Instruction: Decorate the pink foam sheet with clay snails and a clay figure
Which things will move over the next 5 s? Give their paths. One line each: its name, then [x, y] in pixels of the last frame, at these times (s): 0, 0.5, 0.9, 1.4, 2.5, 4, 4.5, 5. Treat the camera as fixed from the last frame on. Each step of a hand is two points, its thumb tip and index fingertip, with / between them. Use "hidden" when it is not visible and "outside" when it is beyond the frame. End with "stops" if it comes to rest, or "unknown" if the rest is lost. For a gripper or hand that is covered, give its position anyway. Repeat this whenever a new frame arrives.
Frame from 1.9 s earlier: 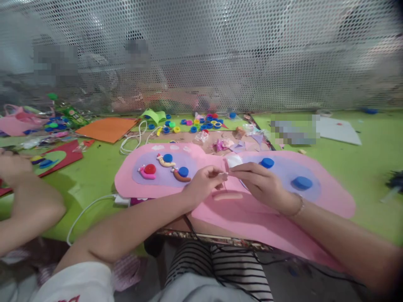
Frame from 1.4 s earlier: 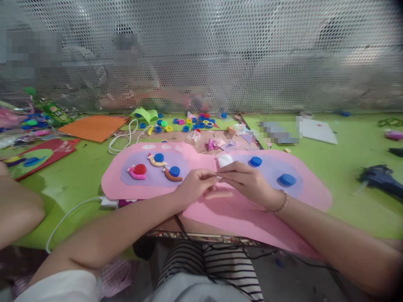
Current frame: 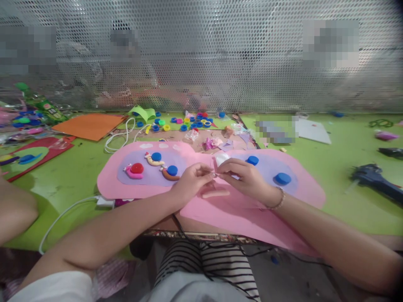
small white clay ball: [214, 174] [207, 169] [210, 170] [208, 168] [207, 169] [206, 169] [205, 167] [207, 171]
left hand: [217, 175]/[213, 172] [210, 167]/[207, 174] [212, 170]/[211, 168] [212, 169]/[210, 170] stops
right hand: [222, 173]/[217, 174] [221, 173]/[219, 173] [222, 169]/[215, 166] [221, 172]/[216, 172] [222, 173]/[216, 172] [219, 176]/[215, 177] [222, 169]/[215, 172] [222, 170]/[216, 172]

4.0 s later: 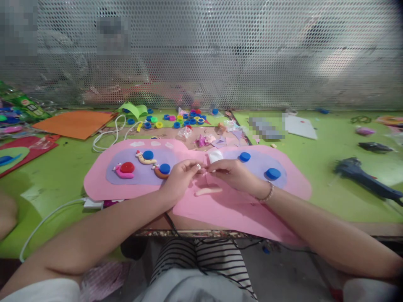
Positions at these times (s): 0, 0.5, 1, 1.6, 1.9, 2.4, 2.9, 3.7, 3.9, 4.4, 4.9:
small white clay ball: [210, 169] [211, 165] [210, 165] [211, 164] [214, 168] [211, 164] [216, 164] [212, 160] [217, 165] [214, 166] [211, 165]
right hand: [212, 173]/[208, 174] [215, 166]/[208, 169] [215, 167]/[209, 169] [216, 165]/[208, 165] [214, 170]/[212, 170] [215, 167]/[210, 167] [215, 165]/[212, 165] [217, 161]/[211, 163] [214, 167]/[218, 168] [214, 167]/[210, 167] [214, 167]/[209, 168]

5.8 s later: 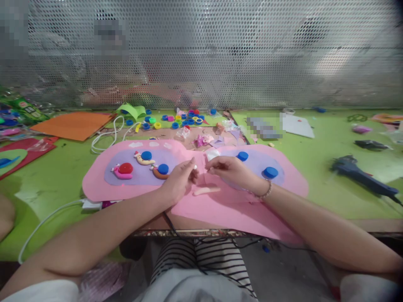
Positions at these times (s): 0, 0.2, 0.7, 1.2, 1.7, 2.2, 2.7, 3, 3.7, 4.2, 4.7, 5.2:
small white clay ball: [209, 166] [210, 168] [211, 167] [214, 170] [213, 165] [214, 165] [211, 167] [218, 164] [218, 164] [219, 164] [211, 164] [214, 163]
left hand: [198, 158]/[197, 170] [199, 159]/[198, 171] [204, 170]/[199, 170] [196, 158]/[196, 172] [201, 165]/[199, 169] [201, 163]/[199, 170] [202, 167]/[199, 170] [204, 171]/[200, 168] [204, 172]/[198, 172] [204, 170]/[197, 165] [203, 169]/[199, 166] [201, 165]/[200, 164]
right hand: [211, 170]/[208, 169] [212, 169]/[210, 172] [212, 167]/[210, 172] [211, 167]/[212, 174] [212, 167]/[210, 167] [213, 165]/[214, 172] [211, 167]/[213, 169] [213, 165]/[208, 165] [211, 168]/[211, 168] [212, 168]/[212, 169] [212, 167]/[207, 166] [215, 159]/[211, 164]

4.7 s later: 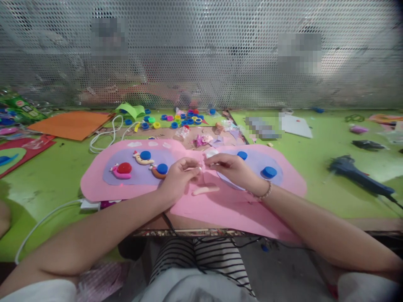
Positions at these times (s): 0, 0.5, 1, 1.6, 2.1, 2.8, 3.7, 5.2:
small white clay ball: [210, 164] [213, 163] [214, 162] [213, 162] [213, 161] [214, 159] [220, 156] [217, 157]
left hand: [203, 169]/[198, 165] [201, 165]/[199, 164] [197, 161]/[200, 166] [196, 159]/[199, 167] [196, 161]/[198, 168] [197, 163]/[200, 165] [202, 173]/[197, 170] [203, 172]/[197, 169]
right hand: [211, 167]/[206, 166] [214, 159]/[210, 164] [213, 159]/[211, 163] [215, 159]/[212, 160] [216, 155]/[212, 157] [217, 157]/[214, 156] [217, 157]/[221, 156] [217, 161]/[219, 158]

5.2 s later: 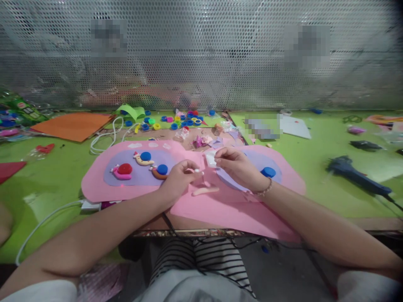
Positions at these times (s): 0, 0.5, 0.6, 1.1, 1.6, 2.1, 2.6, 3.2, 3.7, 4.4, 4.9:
left hand: [202, 173]/[197, 169] [201, 171]/[197, 168] [202, 172]/[196, 169] [203, 172]/[198, 169] [196, 161]/[194, 174] [202, 171]/[202, 167] [197, 163]/[201, 172] [194, 160]/[197, 170] [202, 169]/[199, 169] [200, 165]/[196, 170] [195, 158]/[197, 171]

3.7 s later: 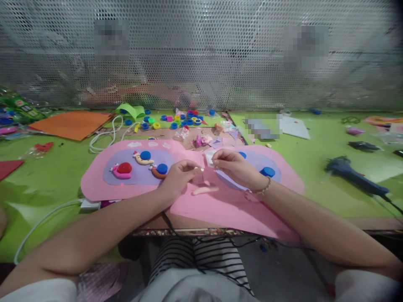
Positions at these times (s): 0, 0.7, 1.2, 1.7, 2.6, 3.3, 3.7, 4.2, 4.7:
left hand: [202, 168]/[199, 169] [200, 164]/[196, 169] [195, 158]/[197, 170] [206, 173]/[201, 170] [207, 174]/[202, 172] [206, 176]/[200, 171] [205, 173]/[196, 169] [197, 159]/[198, 172] [203, 168]/[198, 166]

